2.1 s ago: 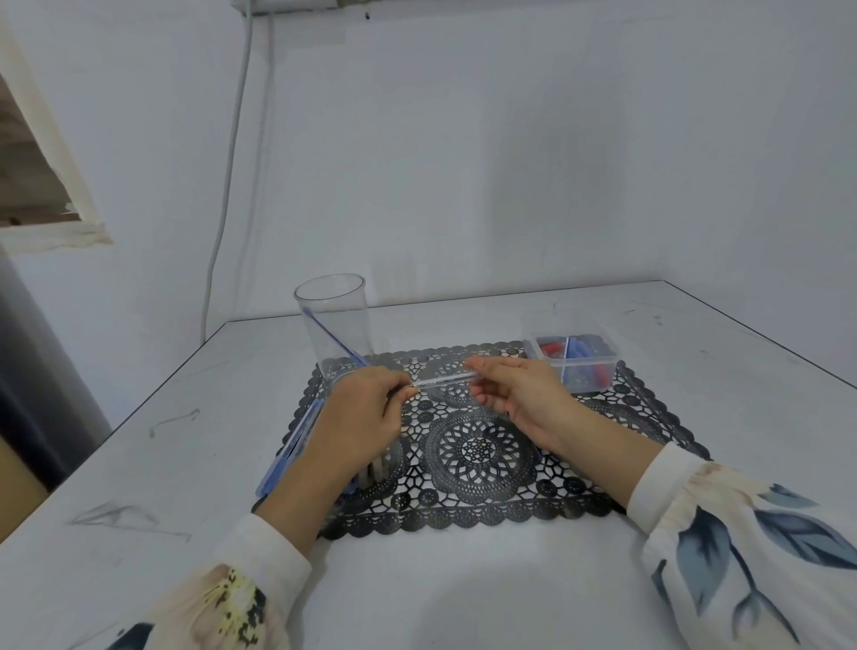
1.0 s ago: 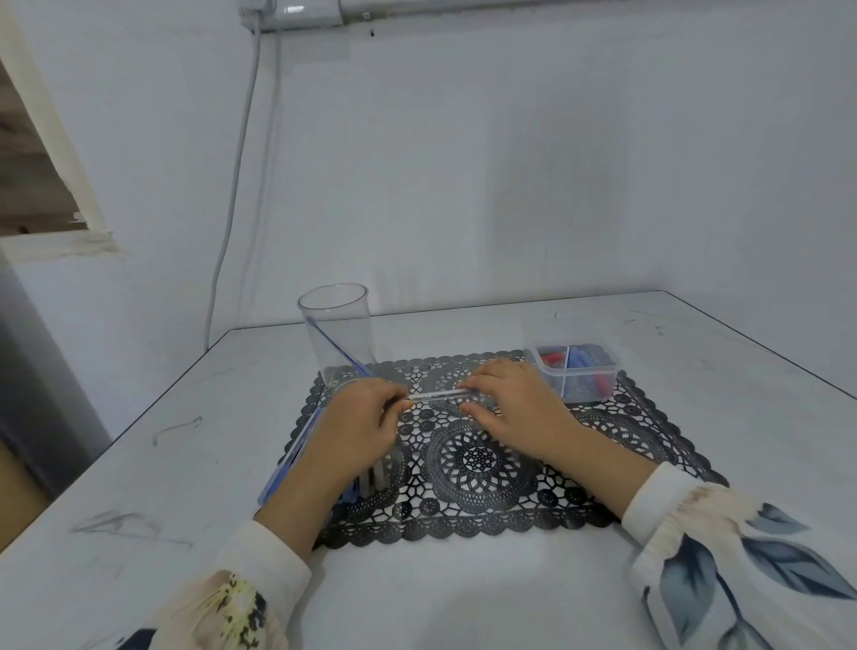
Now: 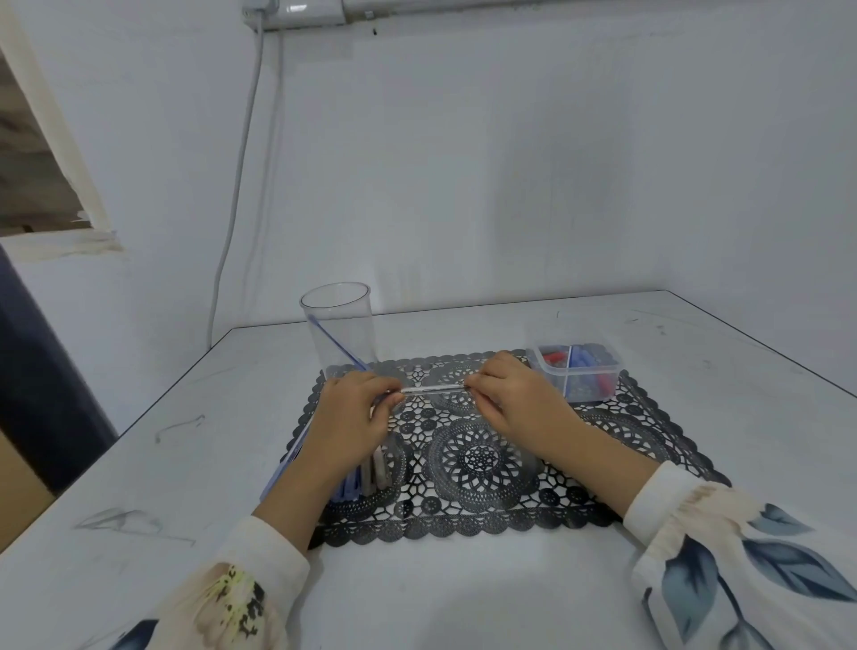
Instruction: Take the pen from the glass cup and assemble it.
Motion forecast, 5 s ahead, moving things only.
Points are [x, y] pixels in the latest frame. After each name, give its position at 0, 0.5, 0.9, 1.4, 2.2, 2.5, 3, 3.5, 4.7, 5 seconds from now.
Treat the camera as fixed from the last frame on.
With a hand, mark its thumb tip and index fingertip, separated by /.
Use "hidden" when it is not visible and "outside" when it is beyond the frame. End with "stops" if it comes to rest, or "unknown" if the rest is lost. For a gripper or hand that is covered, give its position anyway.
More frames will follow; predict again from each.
clear pen with blue cap: [410, 390] [405, 383] [401, 381] [393, 379] [400, 383] stops
thin pen refill: hidden hidden hidden hidden hidden hidden hidden [472, 389] [521, 412] [524, 427]
right hand: [472, 395]/[468, 388] [467, 380]/[468, 379] [467, 380]/[456, 350] [467, 407]/[457, 406] [476, 388]/[461, 369] [472, 394]/[453, 363] [479, 393]/[456, 362] [466, 395]/[458, 369] [538, 376]/[520, 378] [518, 409]/[508, 416]

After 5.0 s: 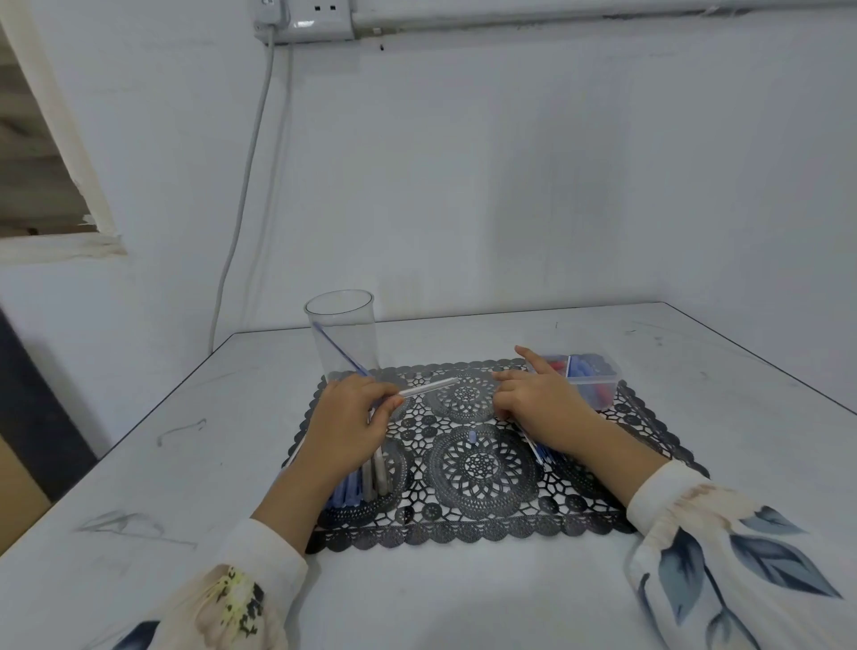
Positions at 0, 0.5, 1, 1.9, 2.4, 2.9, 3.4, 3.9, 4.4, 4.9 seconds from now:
thin white pen refill: [568, 367] [568, 367] [568, 367] hidden hidden hidden [569, 327] [484, 295] [448, 366] [470, 364]
right hand: [518, 417]/[508, 424] [513, 407]/[502, 416] [568, 352]/[565, 352] [551, 367]/[563, 360] [546, 375]/[561, 367] [559, 385]/[561, 364] [556, 355]/[553, 349] [490, 296]/[465, 279] [490, 386]/[476, 367] [519, 395]/[484, 359]

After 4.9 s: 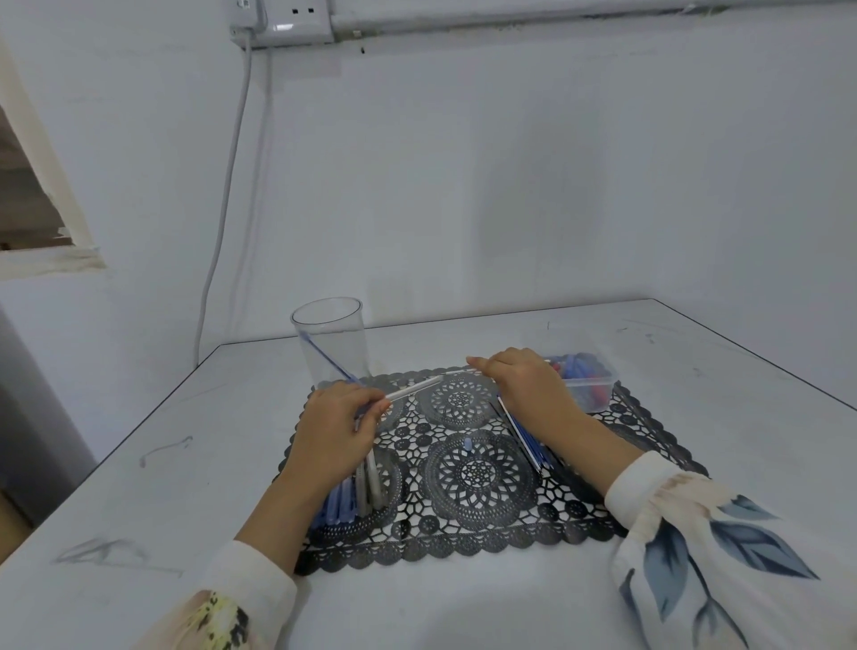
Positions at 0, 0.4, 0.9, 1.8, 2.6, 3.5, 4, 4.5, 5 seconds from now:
small translucent blue pen tip: [467, 444] [467, 444] [467, 444] [467, 444] [467, 444] [467, 444] [465, 423] [463, 404] [460, 384]
thin white pen refill: [463, 370] [461, 370] [453, 376] [445, 389] hidden hidden hidden hidden hidden
right hand: [514, 399]/[477, 364] [508, 386]/[479, 363] [496, 375]/[471, 362] [465, 387]/[455, 366] [470, 392]/[466, 378] [455, 386]/[452, 377] [460, 439]/[461, 438] [481, 420]/[475, 421] [470, 377]/[459, 374]

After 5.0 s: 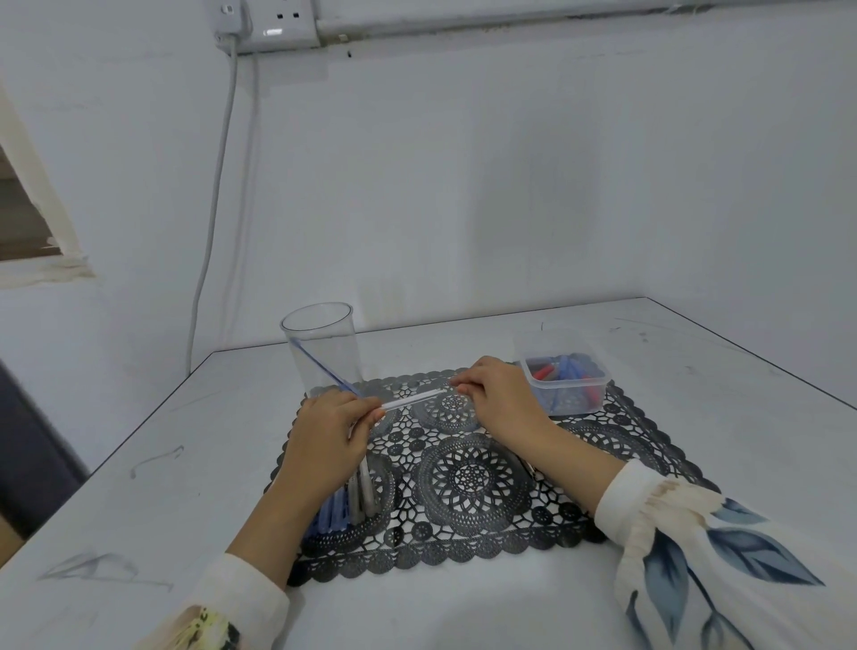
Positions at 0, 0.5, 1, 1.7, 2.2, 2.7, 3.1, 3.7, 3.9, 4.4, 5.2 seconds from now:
clear pen with blue cap: [387, 405] [390, 404] [394, 404] [393, 405] [390, 401] [392, 400] [379, 412] [287, 420] [269, 459] [269, 482] [269, 482]
left hand: [380, 409]/[382, 406] [382, 408]/[385, 404] [383, 409]/[386, 403] [385, 411]/[389, 402] [384, 404]/[387, 397] [383, 402]/[386, 396] [382, 417]/[376, 410] [289, 432]/[288, 424] [273, 472]/[269, 460] [264, 471]/[269, 464] [269, 433]/[269, 415]
right hand: [463, 381]/[452, 377] [452, 382]/[439, 378] [456, 379]/[440, 375] [453, 375]/[437, 372] [445, 376]/[445, 387] [445, 378]/[453, 397] [433, 387]/[438, 410] [398, 470]/[399, 418] [397, 470]/[398, 418] [397, 470]/[398, 419] [333, 305]/[311, 304]

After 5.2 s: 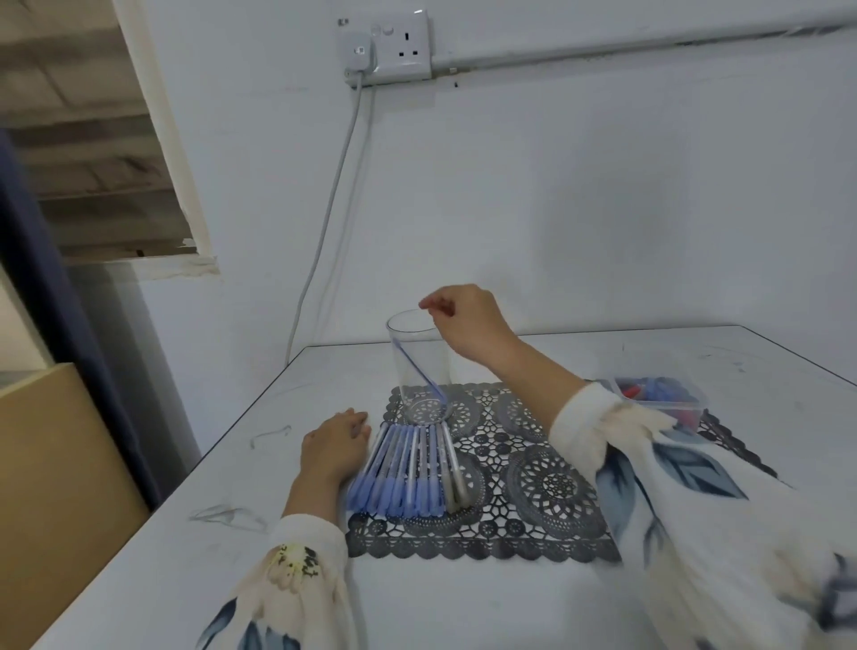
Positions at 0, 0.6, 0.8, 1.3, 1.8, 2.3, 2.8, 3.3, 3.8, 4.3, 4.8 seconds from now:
blue ballpoint pen: [420, 373] [420, 373] [422, 375] [420, 287] [472, 349] [506, 398] [501, 411] [498, 419] [499, 411] [498, 418] [496, 410]
small translucent blue pen tip: hidden hidden hidden [443, 248] [521, 326] [563, 395] hidden hidden hidden hidden hidden
left hand: [365, 422]/[364, 407] [368, 423]/[365, 404] [370, 422]/[365, 403] [362, 377]/[364, 373] [451, 368]/[440, 344] [489, 404]/[488, 394] [482, 405]/[486, 418] [481, 411]/[484, 434] [486, 403]/[488, 422] [490, 415]/[486, 428] [489, 405]/[487, 416]
right hand: [440, 311]/[419, 309] [412, 354]/[412, 351] [404, 354]/[405, 353] [438, 257]/[430, 261] [505, 330]/[498, 330] [540, 402]/[537, 393] [540, 413]/[543, 411] [540, 419]/[541, 408] [549, 409]/[544, 400] [545, 429]/[526, 409] [544, 414]/[535, 395]

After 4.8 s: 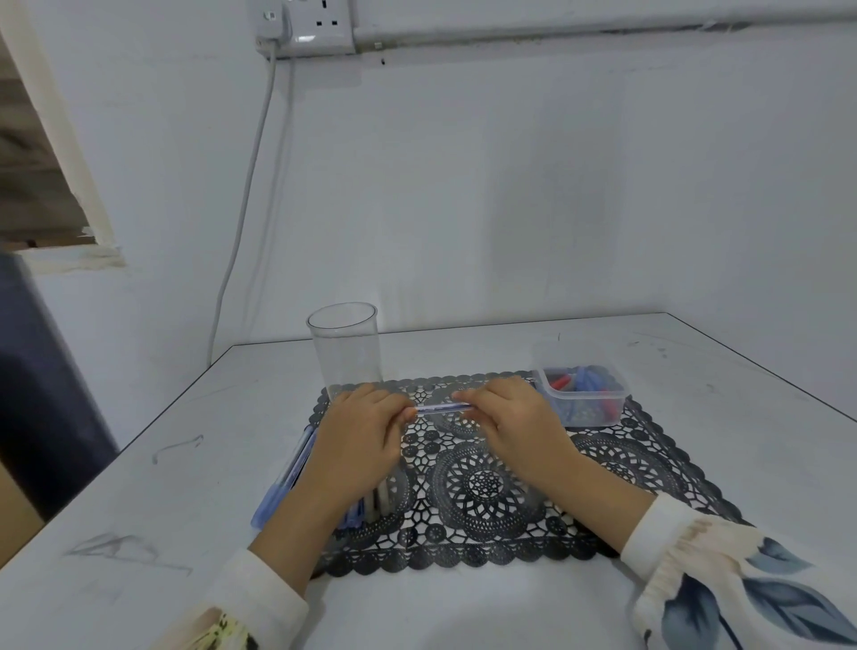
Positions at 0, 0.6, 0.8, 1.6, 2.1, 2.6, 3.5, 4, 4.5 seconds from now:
blue ballpoint pen: [419, 409] [419, 406] [417, 403] [400, 401] [391, 394] [389, 395] [400, 403] stops
blue ink pen refill: hidden hidden hidden hidden [436, 382] [435, 384] [430, 402] [459, 395] [534, 413]
left hand: [409, 404]/[410, 415] [408, 403]/[410, 411] [408, 400]/[410, 407] [388, 395]/[395, 398] [377, 391]/[386, 389] [375, 392]/[384, 390] [393, 401]/[392, 409] [390, 399]/[392, 405] [385, 397]/[388, 405]
right hand: [469, 410]/[459, 391] [477, 398]/[457, 367] [469, 404]/[457, 374] [470, 408]/[456, 403] [501, 387]/[480, 362] [471, 438]/[460, 444] [476, 425]/[450, 392] [520, 414]/[489, 394] [538, 395]/[526, 392]

